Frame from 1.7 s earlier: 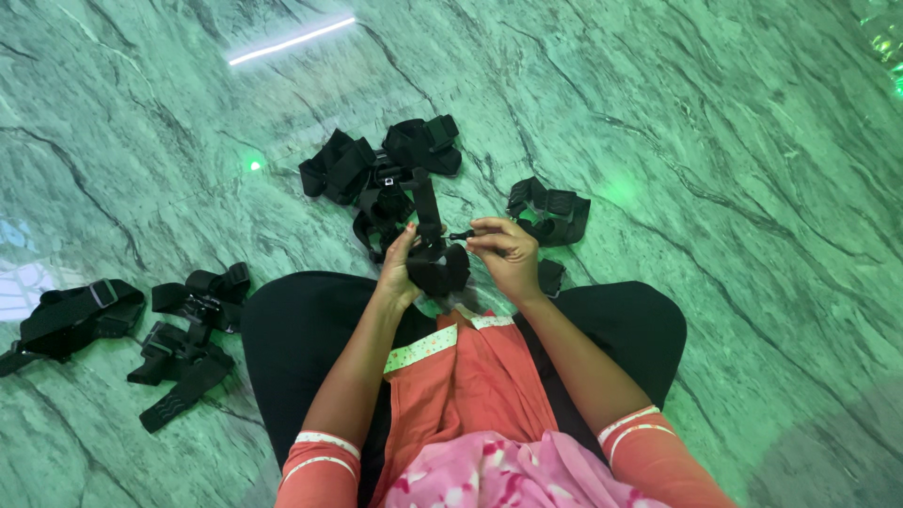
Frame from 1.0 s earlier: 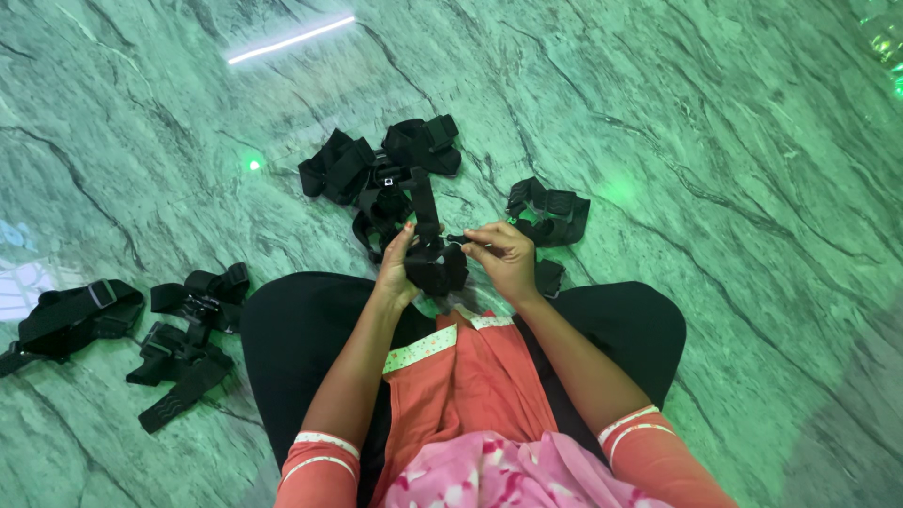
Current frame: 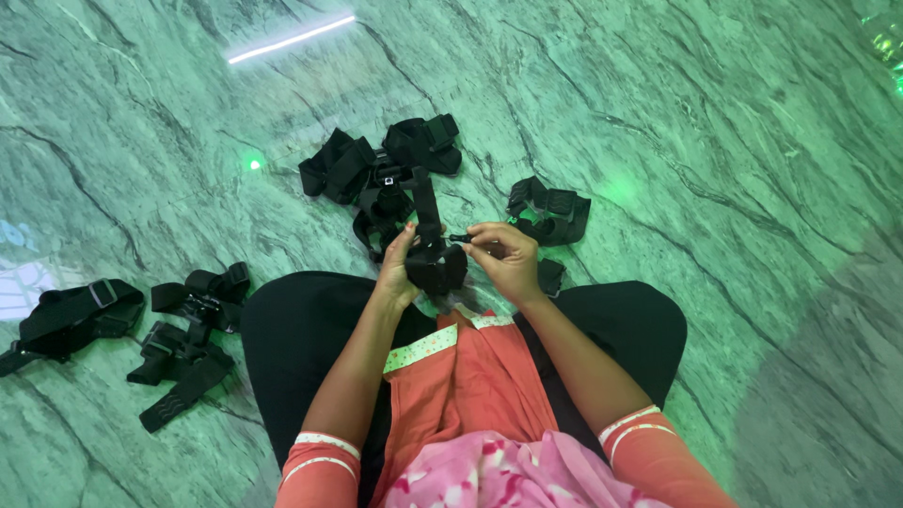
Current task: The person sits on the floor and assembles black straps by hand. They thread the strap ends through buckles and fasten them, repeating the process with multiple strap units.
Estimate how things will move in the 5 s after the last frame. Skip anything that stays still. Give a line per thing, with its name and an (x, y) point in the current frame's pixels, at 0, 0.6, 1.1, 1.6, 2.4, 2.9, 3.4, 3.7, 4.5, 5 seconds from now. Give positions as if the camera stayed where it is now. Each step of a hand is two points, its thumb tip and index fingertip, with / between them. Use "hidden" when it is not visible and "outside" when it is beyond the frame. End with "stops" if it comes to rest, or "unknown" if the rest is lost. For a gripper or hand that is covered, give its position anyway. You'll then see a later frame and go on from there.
black strap mount with phone clamp: (432, 250) (436, 255) (430, 268) (424, 275) (420, 275) (422, 277) (424, 277) (424, 276) (435, 268) (433, 265)
black thumb screw: (461, 238) (487, 247) hidden hidden hidden (489, 269) (488, 274) (492, 244) (466, 259) (458, 250)
left hand: (408, 224)/(433, 225) (409, 239)/(430, 227) (403, 260)/(438, 240) (392, 269)/(416, 254) (389, 263)/(417, 254) (391, 255)/(425, 252) (398, 251)/(434, 251) (396, 254)/(435, 250) (406, 252)/(442, 250) (402, 246)/(438, 243)
right hand: (468, 247)/(472, 241) (457, 253)/(458, 241) (442, 271)/(452, 253) (443, 274)/(451, 261) (441, 280)/(446, 261) (457, 293)/(441, 253) (454, 299)/(444, 254) (493, 237)/(487, 222) (469, 265)/(473, 259) (470, 268)/(460, 252)

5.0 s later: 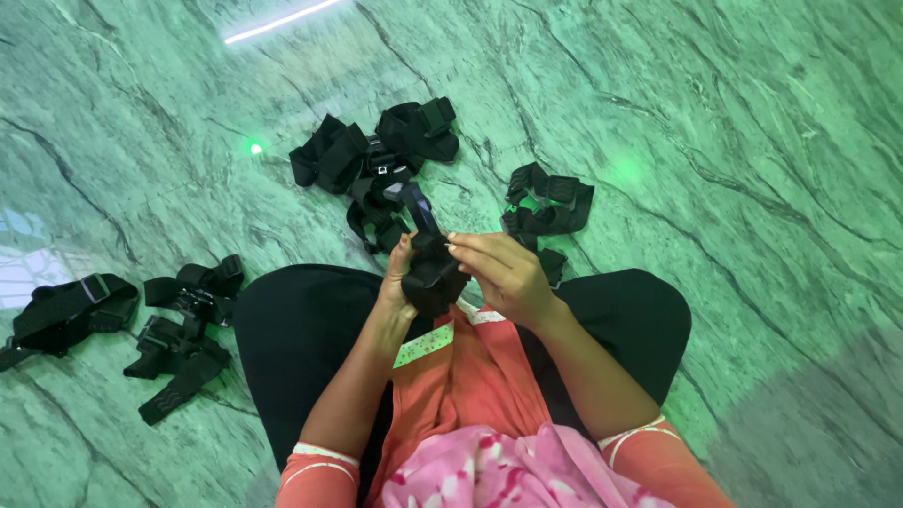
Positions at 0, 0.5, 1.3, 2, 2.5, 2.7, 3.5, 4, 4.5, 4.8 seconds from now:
black thumb screw: (454, 246) (463, 244) (473, 237) (468, 238) (465, 238) (467, 241) (464, 234) stops
left hand: (400, 239)/(437, 234) (403, 233)/(428, 232) (420, 229)/(434, 225) (424, 228)/(432, 227) (425, 228)/(434, 229) (427, 230)/(437, 230) (427, 224)/(431, 226) stops
right hand: (467, 264)/(457, 248) (468, 261)/(470, 238) (471, 248)/(473, 230) (471, 241)/(471, 237) (471, 239)/(469, 235) (471, 255)/(468, 238) (471, 248)/(469, 231) (472, 236)/(473, 228) (470, 233)/(472, 235) (469, 245)/(471, 230)

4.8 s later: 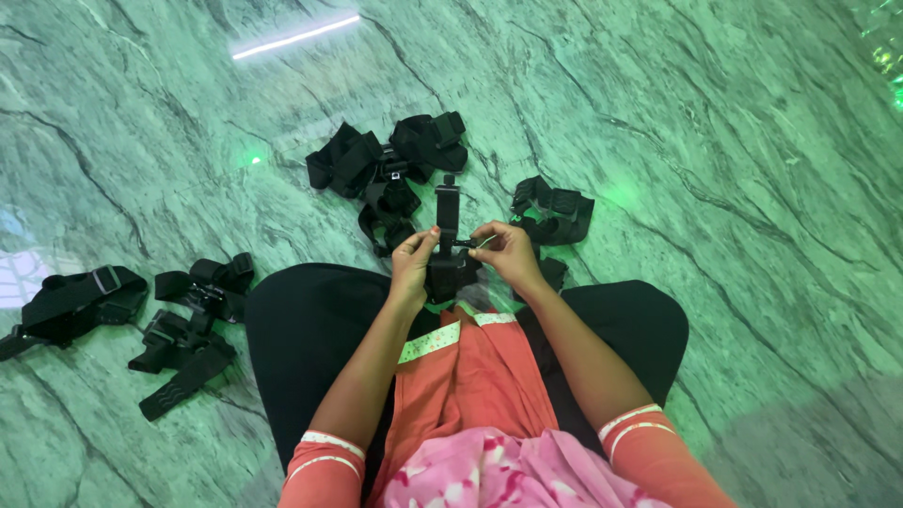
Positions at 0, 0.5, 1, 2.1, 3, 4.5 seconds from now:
left hand: (435, 231)/(440, 235) (442, 243)/(443, 226) stops
right hand: (471, 254)/(474, 240) (478, 244)/(477, 227) (477, 241)/(474, 233) (483, 228)/(484, 220) (479, 236)/(476, 228) (477, 243)/(480, 234)

